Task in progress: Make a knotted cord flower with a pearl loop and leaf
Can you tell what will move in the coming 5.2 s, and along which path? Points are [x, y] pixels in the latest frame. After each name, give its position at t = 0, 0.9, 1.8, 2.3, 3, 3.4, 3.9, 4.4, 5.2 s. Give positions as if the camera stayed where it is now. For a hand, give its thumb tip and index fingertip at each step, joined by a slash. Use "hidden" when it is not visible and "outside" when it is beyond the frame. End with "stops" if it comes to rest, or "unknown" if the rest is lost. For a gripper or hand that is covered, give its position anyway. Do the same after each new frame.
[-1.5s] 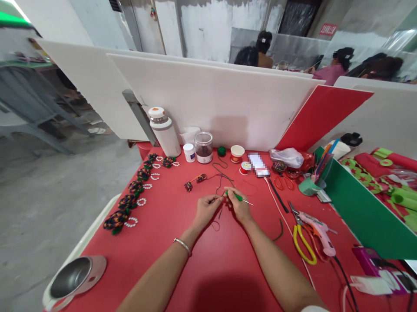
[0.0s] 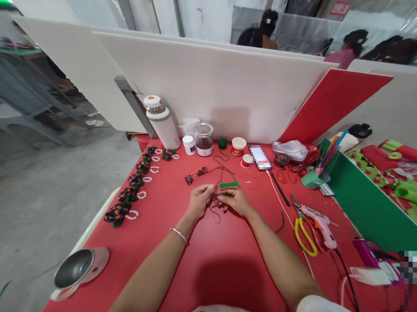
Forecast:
green-handled crochet hook: [229, 185] [224, 190] [247, 195] [245, 185] [251, 192] [261, 199] [256, 197] [268, 197] [300, 206]
dark brown cord: [216, 201] [212, 200] [223, 192] [220, 186] [224, 189] [227, 187] [227, 190] [234, 191] [236, 196]
left hand: [215, 185]/[215, 192] [209, 184]/[209, 190] [227, 185]/[222, 189] [224, 179]/[224, 181] [231, 185]/[229, 181] [216, 178]/[214, 184] [209, 186]/[218, 184] unknown
right hand: [218, 197]/[216, 194] [224, 200]/[222, 187] [235, 194]/[227, 183] [235, 183]/[228, 175] [242, 190]/[231, 181] [251, 191]/[238, 184] [246, 189]/[234, 183] [258, 189]/[246, 181] [302, 200]/[276, 184]

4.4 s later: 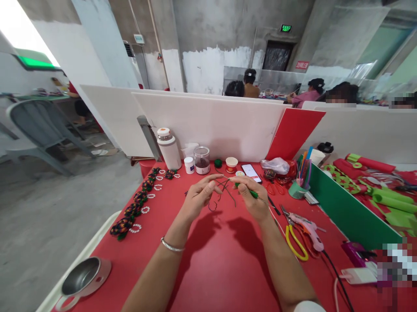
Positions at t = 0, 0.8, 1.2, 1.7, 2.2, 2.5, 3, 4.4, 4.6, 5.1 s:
green-handled crochet hook: [247, 190] [264, 190] [259, 193] [256, 195] [252, 204] [245, 207] [238, 209] [243, 192] stops
right hand: [239, 184]/[231, 180] [264, 185]/[250, 179] [256, 187]/[244, 182] [252, 192]/[239, 187] [243, 201]/[233, 193] [235, 206]/[224, 197] [223, 205]/[220, 190] [236, 187]/[227, 187] stops

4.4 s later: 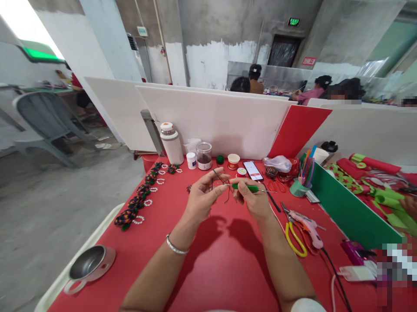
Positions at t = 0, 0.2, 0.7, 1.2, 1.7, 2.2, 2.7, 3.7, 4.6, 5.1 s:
green-handled crochet hook: [245, 187] [246, 187] [245, 186] [232, 204] [235, 200] [241, 190] [249, 195] [251, 197] [238, 202] [241, 198]
dark brown cord: [227, 185] [226, 184] [222, 185] [219, 184] [218, 185] [217, 185] [218, 188] [217, 190] [222, 184] [220, 187]
left hand: [228, 186]/[222, 168] [226, 185]/[220, 169] [224, 183]/[220, 172] [222, 180]/[214, 164] [219, 184]/[217, 165] [219, 184]/[217, 167] [219, 188]/[219, 175] [220, 192]/[222, 181] [225, 184]/[221, 169] [221, 187]/[222, 174]
right hand: [239, 182]/[230, 182] [240, 181]/[230, 182] [239, 182]/[230, 181] [223, 195]/[217, 185] [226, 196]/[220, 193] [234, 192]/[230, 183] [239, 198]/[233, 190] [242, 196]/[235, 193] [229, 194]/[226, 187] [228, 194]/[225, 189]

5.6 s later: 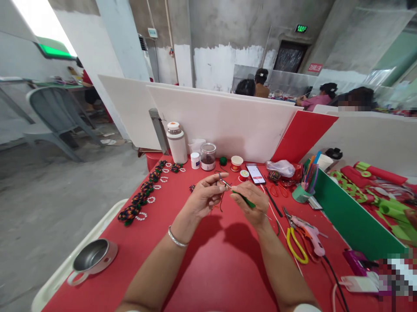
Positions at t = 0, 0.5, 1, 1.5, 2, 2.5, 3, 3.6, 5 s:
green-handled crochet hook: [246, 199] [250, 198] [254, 197] [248, 195] [244, 201] [240, 195] [240, 206] [251, 199] [240, 203]
left hand: [227, 188]/[227, 175] [224, 191]/[227, 179] [227, 195]/[230, 186] [231, 191]/[232, 178] [228, 190]/[227, 179] [225, 182]/[222, 173] [222, 185]/[223, 177] [221, 191]/[224, 183] [227, 185]/[226, 173]

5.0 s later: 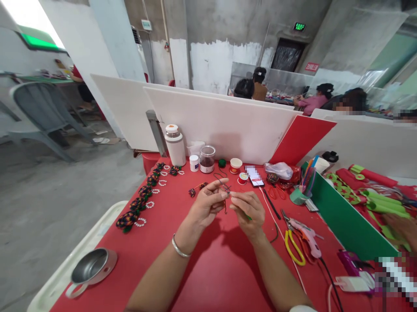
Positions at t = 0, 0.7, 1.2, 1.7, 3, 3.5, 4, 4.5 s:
green-handled crochet hook: [242, 213] [260, 202] [243, 210] [255, 203] [261, 201] [246, 208] [260, 199] [262, 199]
dark brown cord: [227, 194] [228, 198] [230, 190] [227, 194] [229, 197] [229, 191] [230, 196] [231, 205]
left hand: [229, 195]/[228, 181] [230, 200]/[231, 188] [233, 192]/[226, 176] [228, 198]/[229, 186] [228, 202]/[232, 191] [235, 193]/[226, 174] [230, 202]/[233, 186] [228, 206]/[234, 194]
right hand: [232, 205]/[232, 200] [246, 202]/[242, 201] [233, 201]/[230, 195] [242, 204]/[239, 199] [248, 203]/[245, 200] [233, 198]/[230, 194] [246, 199]/[242, 196] [255, 200]/[248, 201]

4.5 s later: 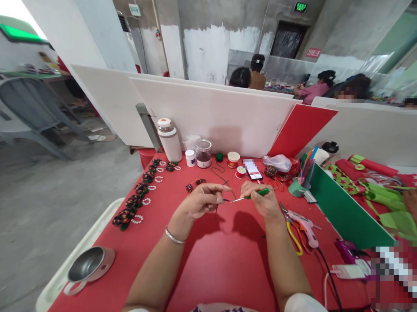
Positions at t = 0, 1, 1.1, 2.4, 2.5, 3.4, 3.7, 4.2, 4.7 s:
green-handled crochet hook: [258, 193] [262, 194] [262, 193] [258, 192] [258, 192] [262, 194] [264, 192] [241, 204] [263, 194]
dark brown cord: [226, 200] [227, 197] [228, 198] [225, 197] [226, 197] [227, 194] [228, 199] [228, 184] [229, 195]
left hand: [223, 201]/[229, 189] [223, 202]/[230, 187] [225, 202]/[231, 188] [218, 200]/[228, 187] [222, 200]/[230, 186] [224, 201]/[230, 182] [221, 203]/[230, 188] [234, 193]/[222, 168] [227, 202]/[233, 182]
right hand: [250, 195]/[243, 196] [248, 196]/[244, 195] [251, 194]/[245, 195] [252, 192]/[246, 192] [251, 193]/[244, 193] [247, 197]/[243, 193] [256, 193]/[249, 194] [229, 194]/[225, 190] [248, 196]/[245, 191]

